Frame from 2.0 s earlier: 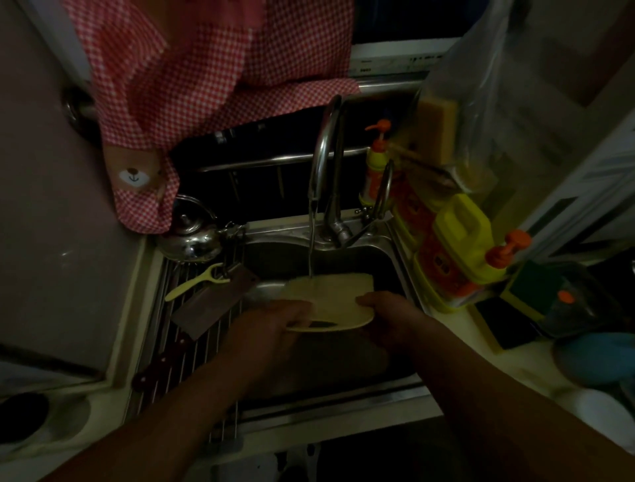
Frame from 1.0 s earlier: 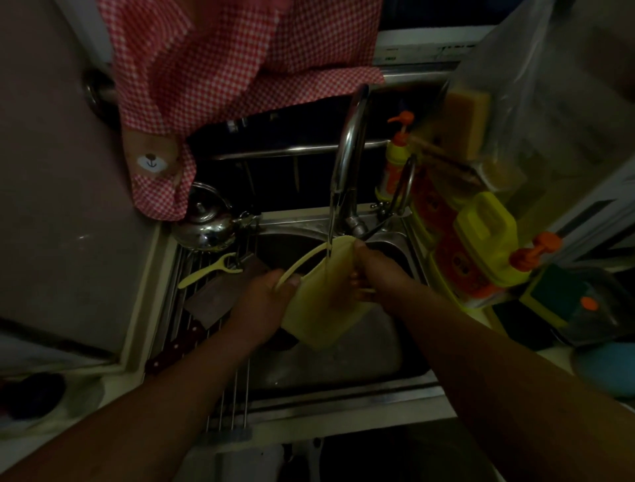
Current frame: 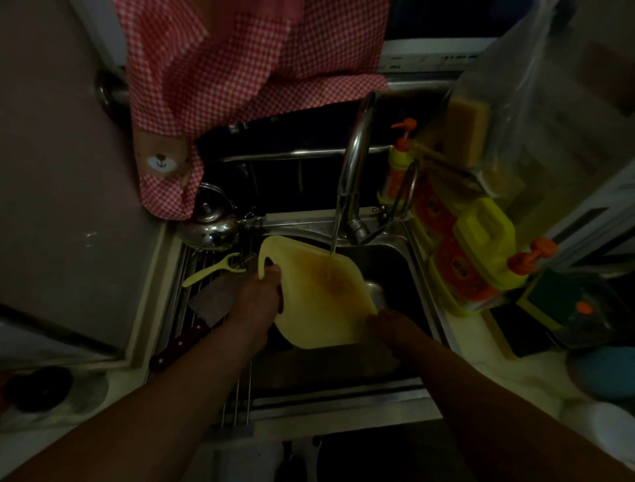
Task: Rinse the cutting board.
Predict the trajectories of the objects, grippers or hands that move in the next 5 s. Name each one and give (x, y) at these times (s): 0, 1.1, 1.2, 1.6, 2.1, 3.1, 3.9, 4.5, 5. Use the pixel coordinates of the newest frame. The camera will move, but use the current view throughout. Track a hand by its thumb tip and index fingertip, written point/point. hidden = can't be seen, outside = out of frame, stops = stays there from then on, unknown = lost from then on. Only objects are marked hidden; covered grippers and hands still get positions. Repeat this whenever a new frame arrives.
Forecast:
yellow plastic cutting board: (319, 293) (296, 294) (306, 298) (337, 279) (338, 288) (335, 285) (304, 286) (302, 329) (296, 333)
left hand: (275, 266)/(285, 270) (274, 317)/(277, 308) (269, 304)/(270, 295) (304, 237)/(306, 248) (316, 230)/(302, 253) (293, 242)/(307, 250) (250, 251)/(265, 257) (267, 293)/(281, 290) (252, 300)/(270, 296)
right hand: (362, 316)/(371, 322) (346, 295)/(351, 289) (356, 297)/(361, 291) (375, 290)/(379, 293) (368, 258)/(368, 266) (309, 236)/(322, 214) (367, 292)/(383, 289) (367, 285)/(367, 281) (365, 232)/(369, 233)

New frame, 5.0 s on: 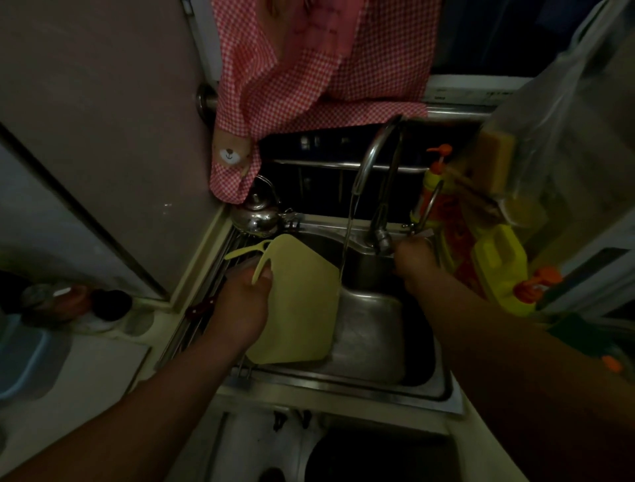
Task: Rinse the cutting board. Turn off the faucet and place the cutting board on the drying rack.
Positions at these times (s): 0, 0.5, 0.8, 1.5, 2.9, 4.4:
yellow plastic cutting board: (296, 301) (306, 295) (308, 290) (264, 293) (201, 256) (269, 305)
left hand: (267, 266)/(282, 266) (277, 265)/(291, 263) (280, 261)/(292, 262) (233, 253)/(244, 254) (201, 213)/(195, 175) (193, 312)/(204, 299)
right hand: (387, 243)/(394, 247) (379, 230)/(409, 228) (383, 244)/(405, 237) (339, 332)/(342, 333) (213, 296)/(218, 276) (304, 310)/(305, 302)

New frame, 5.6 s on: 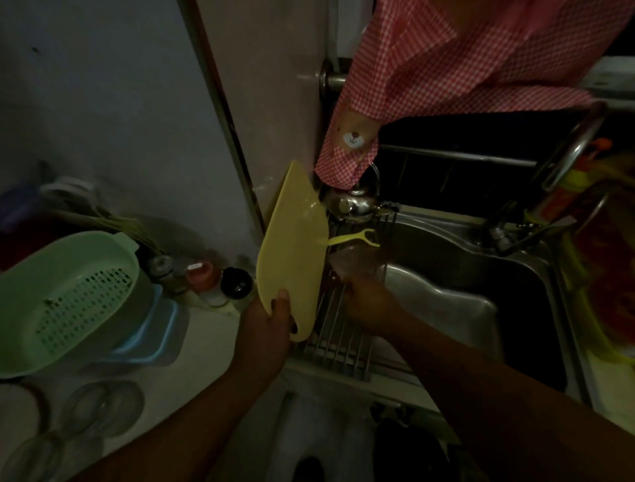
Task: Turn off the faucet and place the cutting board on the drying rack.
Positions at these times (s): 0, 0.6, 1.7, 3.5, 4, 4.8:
yellow plastic cutting board: (294, 250) (294, 253) (305, 262) (343, 231) (369, 213) (411, 229)
cleaver with brown handle: (352, 263) (365, 264) (373, 267) (385, 254) stops
left hand: (282, 289)/(292, 300) (281, 296)/(293, 301) (277, 298)/(288, 303) (340, 316)/(341, 290) unknown
right hand: (351, 298)/(344, 281) (336, 295)/(339, 298) (349, 308)/(350, 295) (330, 278)/(329, 283) (364, 283)/(364, 273) (430, 299)/(404, 283)

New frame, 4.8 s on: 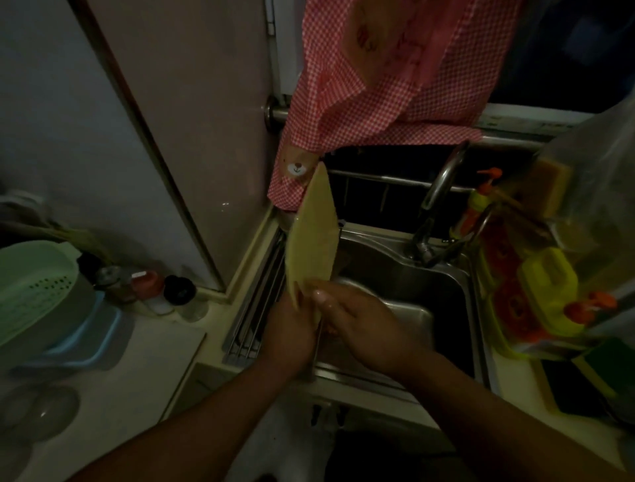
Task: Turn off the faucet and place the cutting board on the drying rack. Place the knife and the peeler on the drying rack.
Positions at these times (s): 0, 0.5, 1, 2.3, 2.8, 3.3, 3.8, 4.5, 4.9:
yellow plastic cutting board: (314, 238) (253, 240) (248, 252) (254, 252) (248, 256) (250, 255) (294, 264) (274, 277) (282, 283)
cleaver with brown handle: (301, 261) (301, 261) (301, 261) (301, 261) (304, 267) (331, 277) (377, 266) (327, 255) (291, 275)
yellow peeler: (295, 246) (295, 246) (298, 246) (333, 267) (290, 287) (323, 273) (375, 298) (341, 282) (325, 288)
left hand: (312, 294)/(322, 294) (247, 291)/(253, 301) (235, 297)/(233, 322) (242, 301)/(251, 308) (234, 302)/(241, 311) (241, 298)/(245, 312) (284, 308)/(291, 319) (259, 310)/(262, 321) (256, 301)/(261, 290)
right hand: (317, 294)/(305, 283) (317, 295)/(318, 304) (299, 255)/(300, 250) (340, 282)/(343, 281) (292, 293)/(303, 298) (327, 284)/(330, 302) (380, 308)/(393, 304) (354, 290)/(360, 295) (334, 299)/(332, 320)

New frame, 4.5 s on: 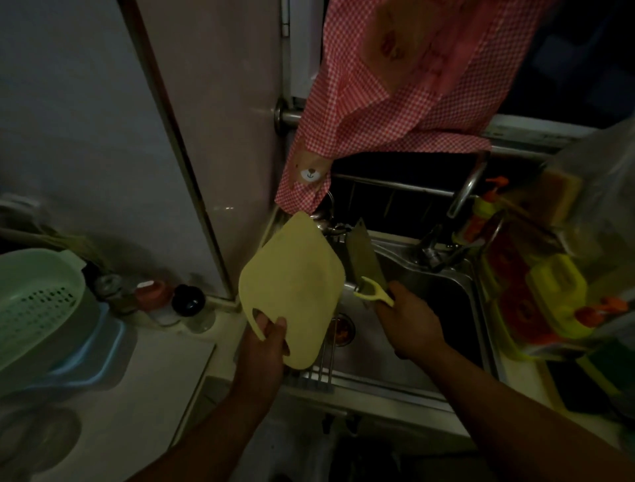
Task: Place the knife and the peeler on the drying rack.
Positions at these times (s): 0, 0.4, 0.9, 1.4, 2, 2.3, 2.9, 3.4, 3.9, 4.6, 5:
yellow plastic cutting board: (293, 286) (296, 291) (298, 299) (284, 298) (287, 300) (289, 304) (297, 307) (301, 301) stops
cleaver with brown handle: (367, 266) (335, 290) (316, 276) (294, 289) (324, 284) (330, 280) (341, 280) (390, 283) (388, 289) (374, 275) (395, 283)
yellow peeler: (377, 293) (363, 299) (314, 310) (273, 313) (291, 316) stops
left hand: (282, 322)/(285, 333) (275, 311)/(278, 300) (286, 328)/(289, 316) (274, 319)/(284, 321) (269, 322)/(279, 331) (261, 323)/(231, 328) (292, 345)/(290, 326) (334, 316)/(330, 289) (349, 274)/(340, 253) (312, 312)/(310, 286) (313, 311)/(309, 289)
right hand: (376, 298)/(382, 303) (357, 308)/(354, 329) (327, 313)/(329, 279) (277, 338)/(286, 301) (337, 322)/(339, 301) (346, 304)/(337, 306) (361, 300)/(350, 311) (410, 309)/(395, 318) (425, 319)/(402, 331) (382, 297)/(384, 281) (407, 301)/(400, 319)

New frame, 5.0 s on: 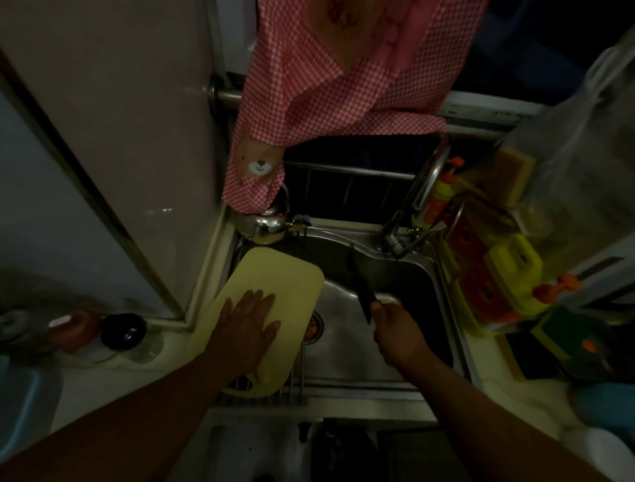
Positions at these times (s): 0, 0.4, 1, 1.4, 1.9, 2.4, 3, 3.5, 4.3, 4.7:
cleaver with brown handle: (362, 285) (365, 283) (404, 307) (449, 306) outside hidden hidden hidden hidden outside
left hand: (276, 322)/(270, 295) (308, 323)/(304, 297) (388, 318)/(384, 314) (445, 319)/(434, 312) outside unknown
right hand: (375, 300)/(369, 320) (377, 328)/(391, 313) (417, 305)/(426, 303) (465, 295)/(477, 290) outside unknown

